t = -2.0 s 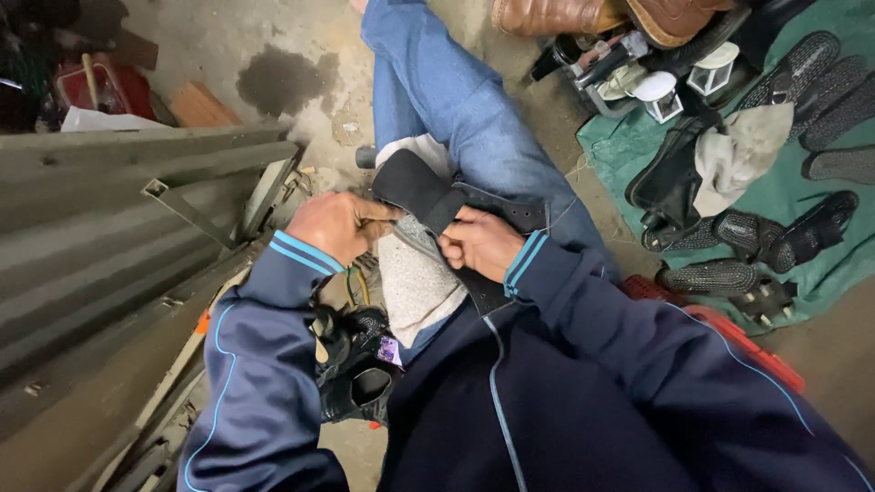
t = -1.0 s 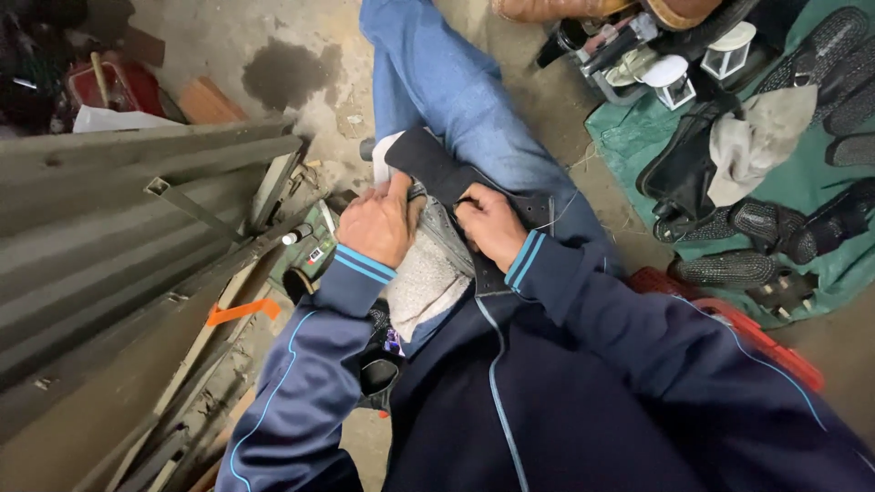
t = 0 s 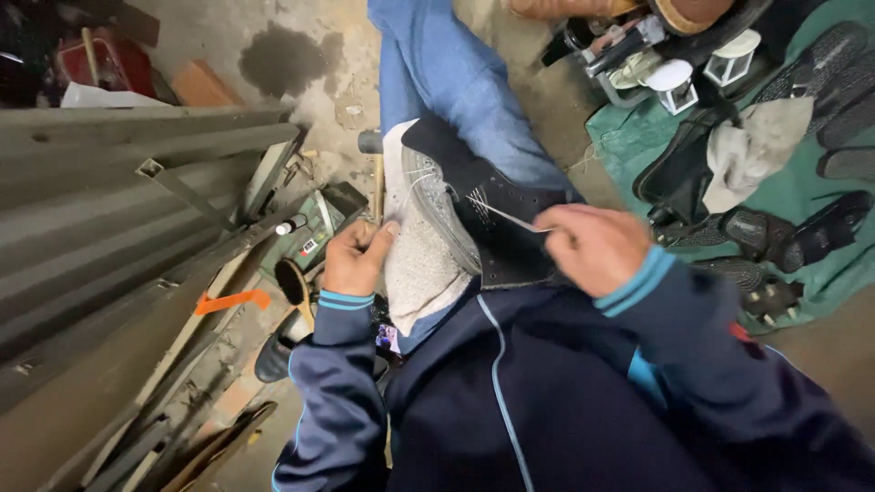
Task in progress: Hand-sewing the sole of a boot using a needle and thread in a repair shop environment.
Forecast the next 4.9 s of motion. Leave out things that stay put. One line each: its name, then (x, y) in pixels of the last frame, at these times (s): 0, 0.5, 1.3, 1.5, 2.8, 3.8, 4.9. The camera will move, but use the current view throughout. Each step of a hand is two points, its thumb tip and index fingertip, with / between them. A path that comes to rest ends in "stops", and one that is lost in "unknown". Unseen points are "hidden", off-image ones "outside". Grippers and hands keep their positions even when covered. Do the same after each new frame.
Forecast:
hooked sewing awl: (376, 235) (407, 218) (422, 211) hidden hidden (388, 217) (399, 245)
white thread: (506, 217) (427, 187) (432, 191) (445, 219) (529, 185) (418, 187) (443, 183)
left hand: (389, 226)/(378, 248) (418, 219)/(412, 211) (436, 205)/(439, 205) (456, 252)/(458, 266) (434, 296)/(406, 325) (385, 225)/(394, 220) (444, 214)/(418, 175)
right hand: (554, 222)/(537, 218) (447, 216)/(432, 154) (446, 201)/(419, 142) (446, 200)/(419, 150) (602, 189)/(608, 188) (505, 198)/(503, 173) unknown

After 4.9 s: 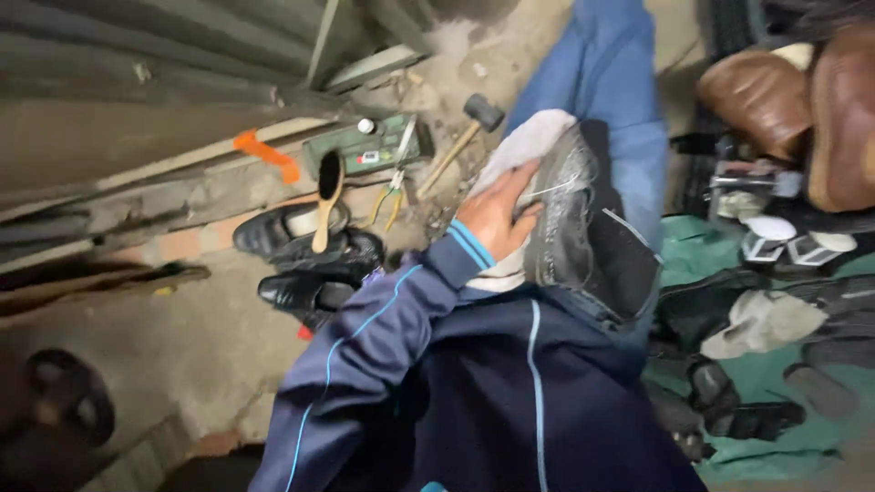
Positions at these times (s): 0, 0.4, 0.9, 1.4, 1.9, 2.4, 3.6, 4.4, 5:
black boot with grey sole: (585, 225) (578, 222) (595, 218) (590, 217) (589, 213) (587, 208) (618, 196) (618, 196) (599, 203)
hooked sewing awl: (504, 215) (504, 227) (522, 214) (536, 203) (520, 201) (535, 213) (556, 197) (551, 197) (544, 197)
white thread: (554, 189) (554, 189) (603, 227) (555, 209) (540, 196) (547, 194) (567, 175) stops
left hand: (534, 214)/(536, 167) (533, 224)/(533, 222) (541, 178)/(523, 192) (535, 211)/(542, 198) (517, 202)/(530, 192) (536, 215)/(549, 198) (548, 210)/(567, 195) (543, 212)/(566, 196) (545, 205)/(559, 194)

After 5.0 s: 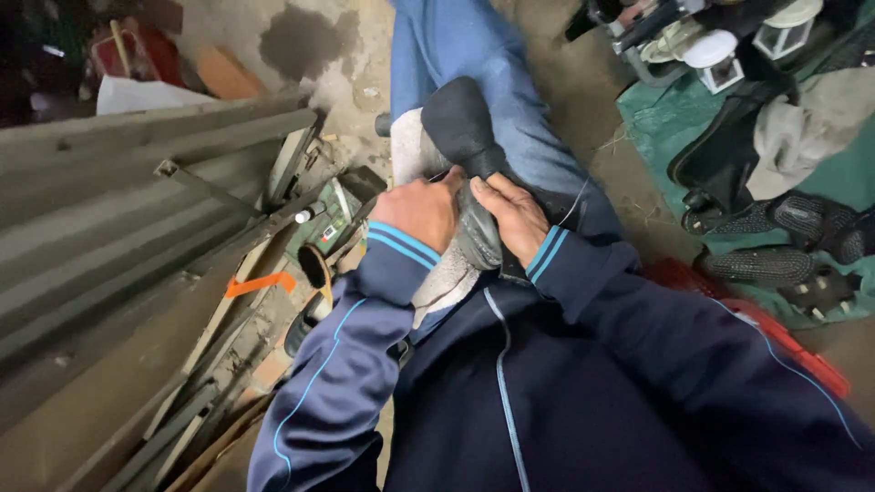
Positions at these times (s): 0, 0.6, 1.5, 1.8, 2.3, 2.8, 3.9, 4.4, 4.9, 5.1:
black boot with grey sole: (472, 178) (479, 203) (469, 206) (470, 209) (476, 209) (473, 205) (466, 193) (471, 189) stops
hooked sewing awl: (424, 204) (418, 209) (414, 218) (417, 217) (422, 213) (412, 219) (415, 198) (377, 205) (338, 211) (349, 233)
white thread: (574, 202) (574, 202) (478, 224) (467, 257) (453, 296) (567, 221) (558, 192) (558, 193) (389, 188) (391, 203)
left hand: (446, 199)/(461, 175) (404, 221)/(430, 208) (406, 227)/(434, 209) (406, 227)/(435, 208) (419, 227)/(434, 208) (421, 222)/(431, 211) (418, 204)/(426, 193) (441, 186)/(427, 182) (378, 205)/(327, 234) (379, 233)/(342, 256)
right hand: (460, 174)/(459, 165) (616, 190)/(628, 181) (518, 219)/(526, 221) (527, 253)/(522, 242) (539, 260)/(517, 265) (491, 216)/(482, 199) (475, 212)/(466, 203) (489, 200)/(474, 191) (481, 198)/(474, 178) (509, 217)/(492, 203)

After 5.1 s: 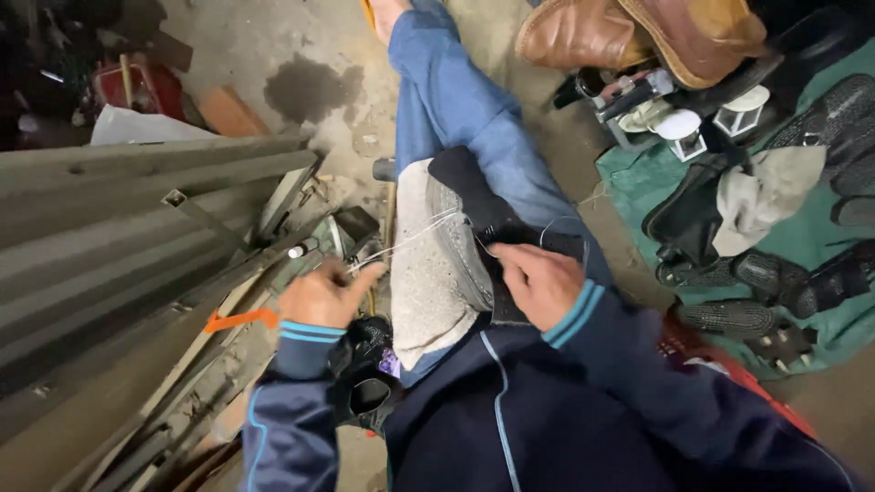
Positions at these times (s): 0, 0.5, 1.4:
hooked sewing awl: (351, 268) (417, 249) (388, 296)
white thread: (407, 239) (443, 226) (436, 243)
left hand: (382, 269)/(342, 291) (429, 248)/(423, 238) (392, 294)/(390, 327)
right hand: (509, 259)/(492, 244) (493, 249)/(482, 218) (523, 231)/(522, 211)

